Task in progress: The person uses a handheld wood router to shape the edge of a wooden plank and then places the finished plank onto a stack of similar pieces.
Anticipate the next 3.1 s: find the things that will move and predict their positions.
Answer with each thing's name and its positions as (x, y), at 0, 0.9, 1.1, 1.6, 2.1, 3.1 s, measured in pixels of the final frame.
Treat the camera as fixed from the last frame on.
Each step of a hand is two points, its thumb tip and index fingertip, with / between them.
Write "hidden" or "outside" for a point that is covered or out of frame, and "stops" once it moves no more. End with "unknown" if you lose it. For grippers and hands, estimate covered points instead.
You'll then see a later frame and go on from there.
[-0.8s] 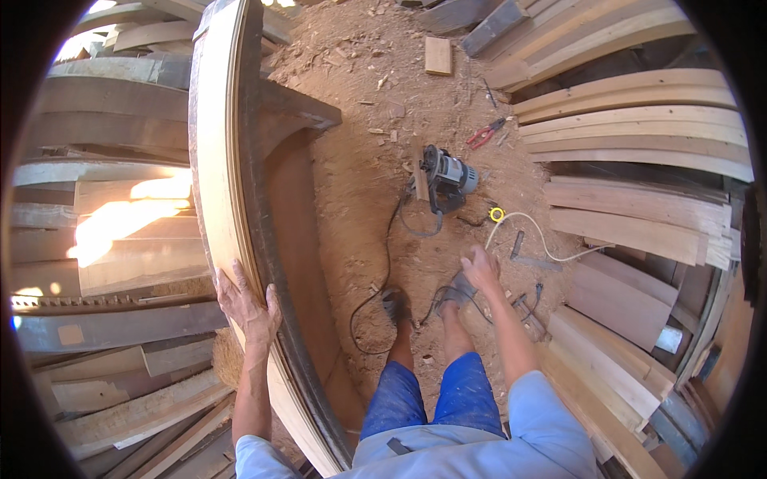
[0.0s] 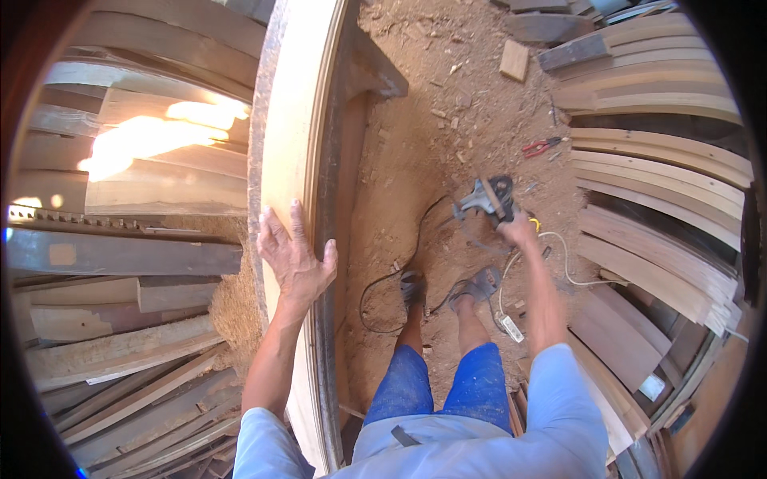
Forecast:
handheld wood router: (490, 199) (419, 361) (401, 375) (419, 422) (458, 460) (479, 455)
black router power cord: (416, 243) (384, 309) (367, 319) (417, 309) (524, 288) (534, 324)
left hand: (327, 244)/(294, 199) (432, 385)/(434, 345) (421, 400)/(419, 364) (430, 429)/(444, 405) (471, 465)/(497, 440) (463, 450)/(470, 427)
right hand: (498, 224)/(510, 219) (431, 376)/(423, 377) (436, 388)/(449, 370) (421, 345)/(431, 319) (599, 236)/(606, 234) (536, 373)/(537, 368)

